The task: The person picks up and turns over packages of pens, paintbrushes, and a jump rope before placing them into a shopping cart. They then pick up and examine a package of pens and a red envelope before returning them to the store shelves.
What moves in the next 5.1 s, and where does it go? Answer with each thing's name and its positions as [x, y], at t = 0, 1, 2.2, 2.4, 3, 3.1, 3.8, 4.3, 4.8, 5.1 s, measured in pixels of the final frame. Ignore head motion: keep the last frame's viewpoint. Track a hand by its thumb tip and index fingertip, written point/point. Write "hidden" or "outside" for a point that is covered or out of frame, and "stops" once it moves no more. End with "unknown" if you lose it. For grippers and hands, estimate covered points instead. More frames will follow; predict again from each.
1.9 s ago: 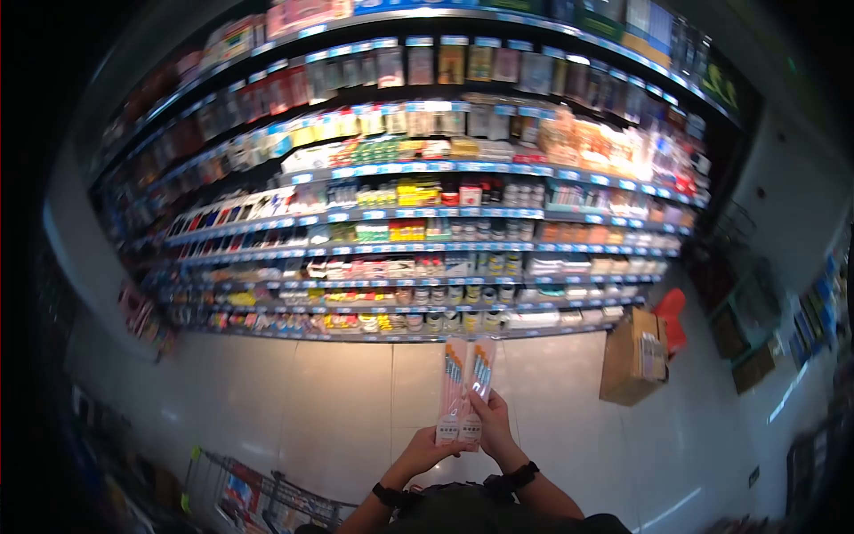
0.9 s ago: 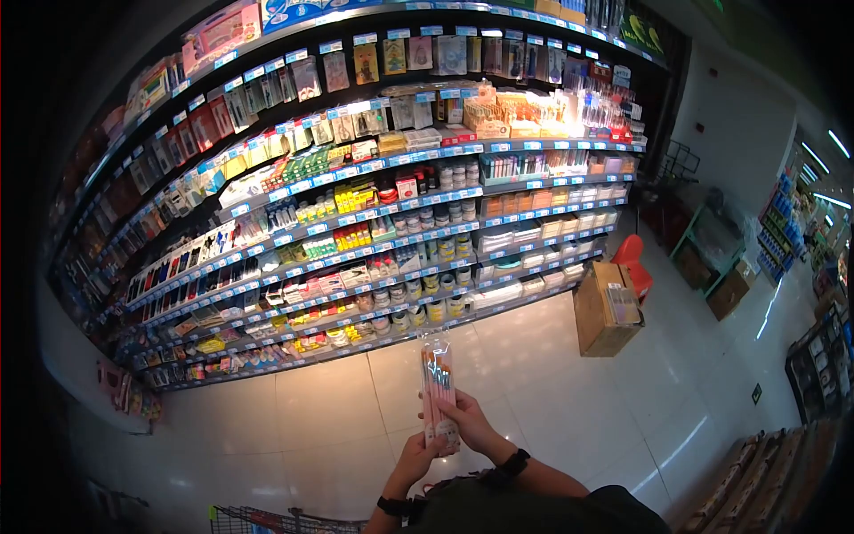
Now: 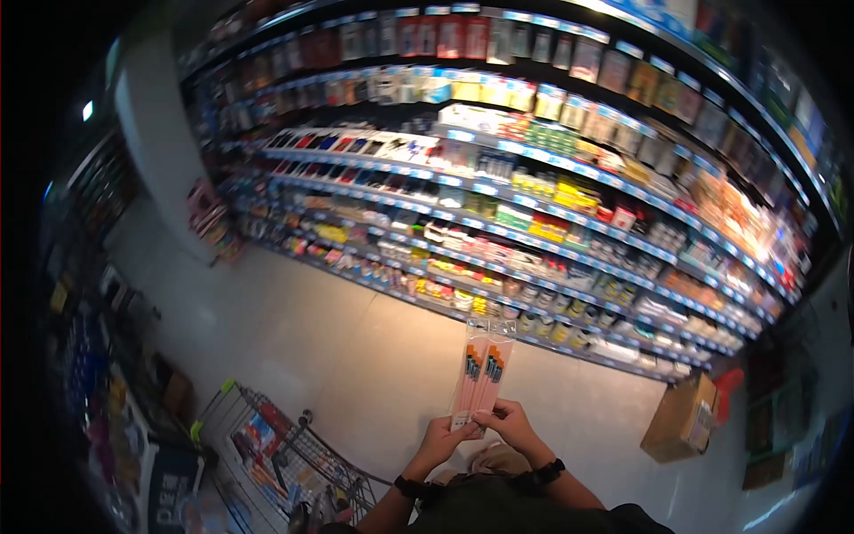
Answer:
pink paintbrush pack: [470, 375] [316, 270] [204, 228] [203, 205] [214, 187] [213, 188] [221, 215] [226, 233] [228, 240] [226, 242]
pink paintbrush pack: [491, 374] [369, 247] [240, 201] [237, 184] [239, 180] [236, 184] [223, 214] [231, 231] [233, 236] [233, 241]
left hand: [473, 425]/[477, 421] [357, 284]/[355, 285] [228, 228]/[226, 230] [224, 208]/[222, 210] [219, 200]/[222, 198] [215, 203]/[219, 201] [205, 233]/[211, 232] [207, 254]/[213, 252] [212, 260]/[216, 262] [211, 262]/[215, 264]
right hand: [478, 416]/[472, 407] [363, 275]/[359, 278] [229, 223]/[228, 226] [226, 204]/[224, 205] [221, 201]/[223, 200] [218, 205]/[220, 205] [208, 234]/[220, 219] [210, 252]/[222, 240] [213, 259]/[224, 247] [214, 265]/[225, 252]

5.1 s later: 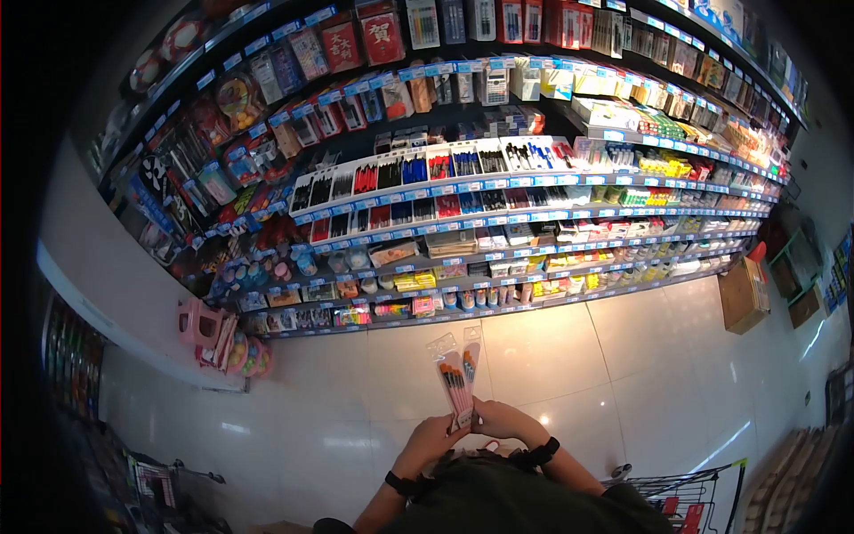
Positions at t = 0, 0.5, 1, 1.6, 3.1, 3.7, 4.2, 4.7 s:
pink paintbrush pack: [455, 384] [457, 386] [422, 383] [287, 386] [194, 352] [188, 371] [186, 383] [191, 401]
pink paintbrush pack: [470, 374] [471, 371] [426, 379] [300, 377] [207, 356] [197, 384] [193, 377] [220, 400]
left hand: [469, 430]/[458, 425] [464, 429]/[454, 425] [429, 426]/[427, 419] [308, 418]/[315, 414] [198, 376]/[201, 380] [189, 400]/[192, 402] [190, 411]/[195, 412] [202, 433]/[206, 425]
right hand: [469, 429]/[464, 398] [463, 430]/[459, 407] [432, 427]/[430, 413] [322, 418]/[325, 413] [219, 352]/[223, 349] [202, 396]/[206, 394] [200, 402]/[204, 402] [218, 427]/[224, 421]

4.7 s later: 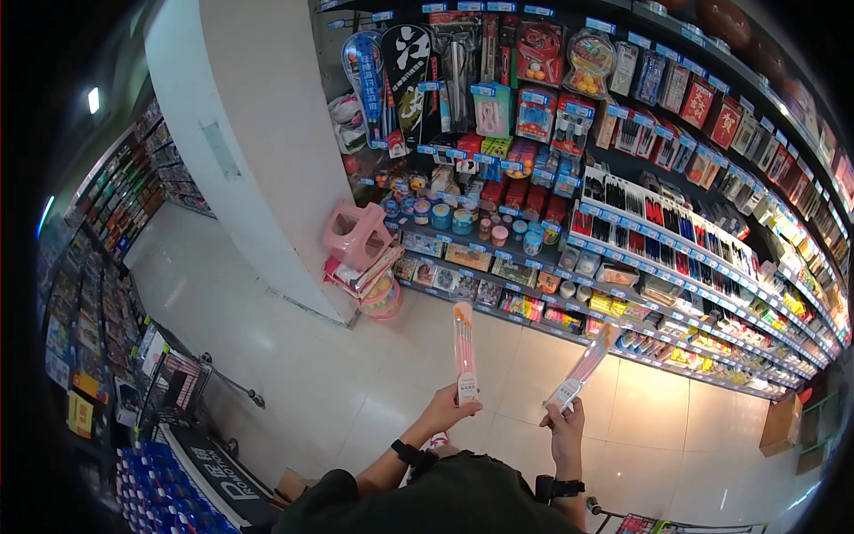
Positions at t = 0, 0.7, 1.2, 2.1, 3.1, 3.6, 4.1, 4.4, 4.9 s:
pink paintbrush pack: [464, 354] [420, 320] [373, 250] [430, 141] [422, 123] [426, 123] [428, 122] [430, 121] [439, 110]
pink paintbrush pack: [580, 372] [524, 317] [452, 211] [418, 153] [427, 106] [432, 110] [435, 100] stops
left hand: [480, 406]/[477, 393] [433, 363]/[433, 358] [381, 277]/[381, 274] [416, 154]/[418, 154] [407, 128]/[411, 127] [410, 127]/[413, 128] [413, 123]/[416, 125] [418, 123]/[421, 123] [420, 102]/[421, 98]
right hand: [551, 405]/[558, 398] [523, 364]/[527, 353] [445, 245]/[454, 239] [438, 157]/[430, 156] [434, 97]/[433, 98] [441, 100]/[439, 104] [445, 87]/[441, 90] [448, 92]/[448, 96] [452, 100]/[451, 102]

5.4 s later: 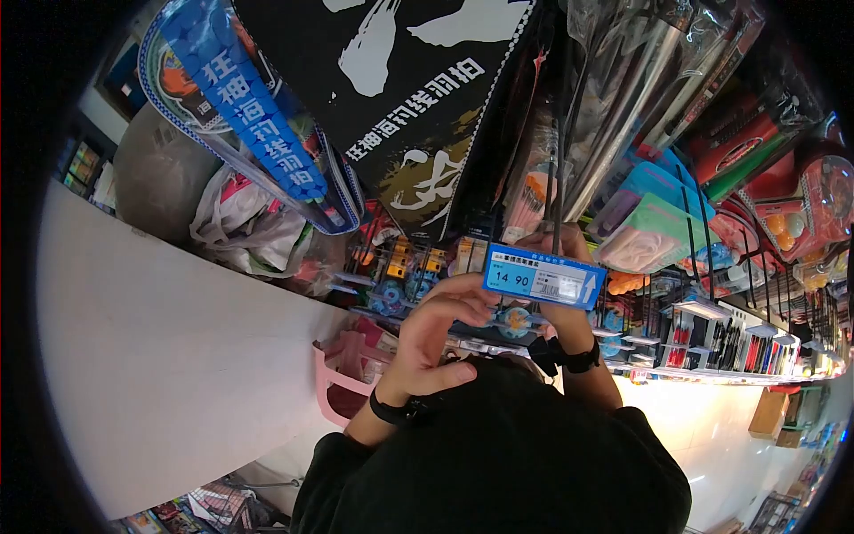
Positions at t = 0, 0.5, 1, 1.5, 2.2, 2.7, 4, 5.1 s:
pink paintbrush pack: [536, 248] [522, 254] [515, 218] [548, 202] hidden hidden hidden hidden
left hand: [473, 375]/[477, 320] [461, 376]/[475, 330] [448, 391]/[461, 362] [550, 412]/[562, 389] [672, 533]/[676, 531] [706, 531]/[709, 529] outside outside
right hand: [548, 238]/[533, 236] [547, 236]/[530, 229] [553, 181]/[545, 176] [626, 368]/[631, 357] [671, 528]/[674, 522] outside outside outside

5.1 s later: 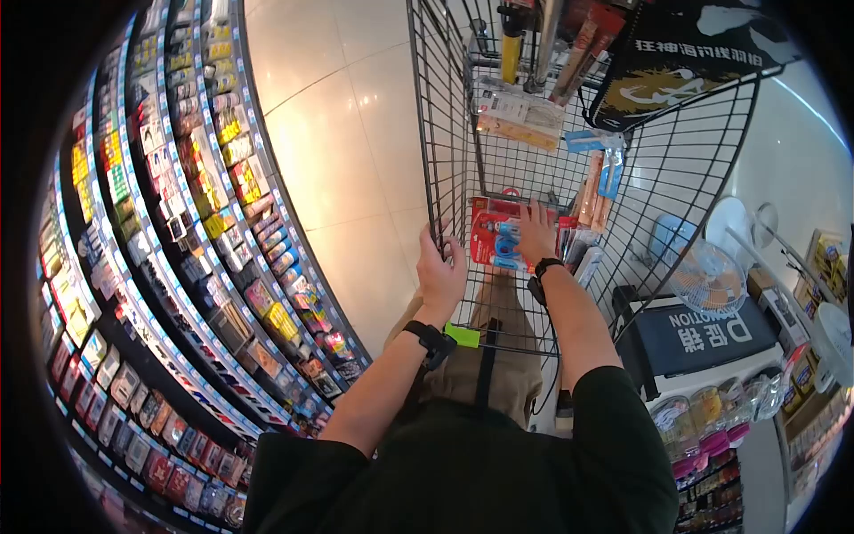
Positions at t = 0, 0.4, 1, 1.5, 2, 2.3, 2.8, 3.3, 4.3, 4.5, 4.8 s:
blue jump rope in red package: [507, 236] [506, 249] [575, 217] [421, 428] [341, 479] [376, 493] [413, 505] [397, 501] [376, 509] [375, 514] [369, 509]
left hand: [454, 240]/[439, 221] [451, 240]/[435, 220] [453, 253]/[434, 231] [370, 459]/[384, 432] [348, 511]/[337, 493] [382, 522]/[381, 511] [417, 521]/[416, 515] [400, 516]/[396, 508] [383, 527]/[376, 523] [382, 526]/[376, 522] [375, 524]/[367, 518]
right hand: [518, 244]/[524, 205] [519, 259]/[524, 231] [574, 259]/[589, 246] [426, 489]/[431, 466] [341, 506]/[333, 493] [369, 514]/[365, 506] [406, 531]/[400, 521] [410, 527]/[396, 514] outside outside/[364, 533] [377, 532]/[352, 522]

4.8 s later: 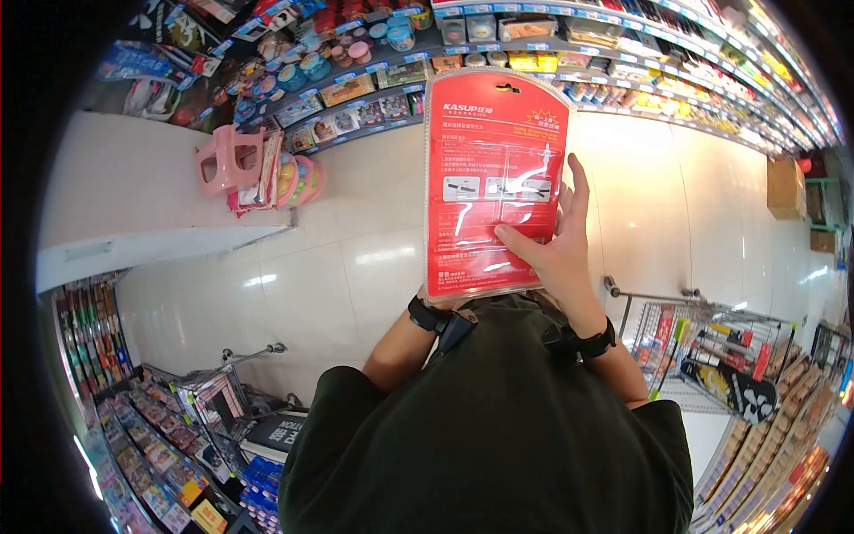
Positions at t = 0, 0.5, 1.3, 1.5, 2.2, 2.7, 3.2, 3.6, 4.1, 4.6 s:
blue jump rope in red package: [495, 184] [495, 36] outside outside outside outside outside outside stops
left hand: [443, 194]/[505, 185] [451, 80]/[493, 77] [375, 35]/[365, 31] [325, 37]/[318, 31] outside unknown
right hand: [502, 225]/[568, 157] [509, 110]/[523, 49] [437, 21]/[424, 20] [383, 19]/[383, 15] outside outside outside outside outside outside

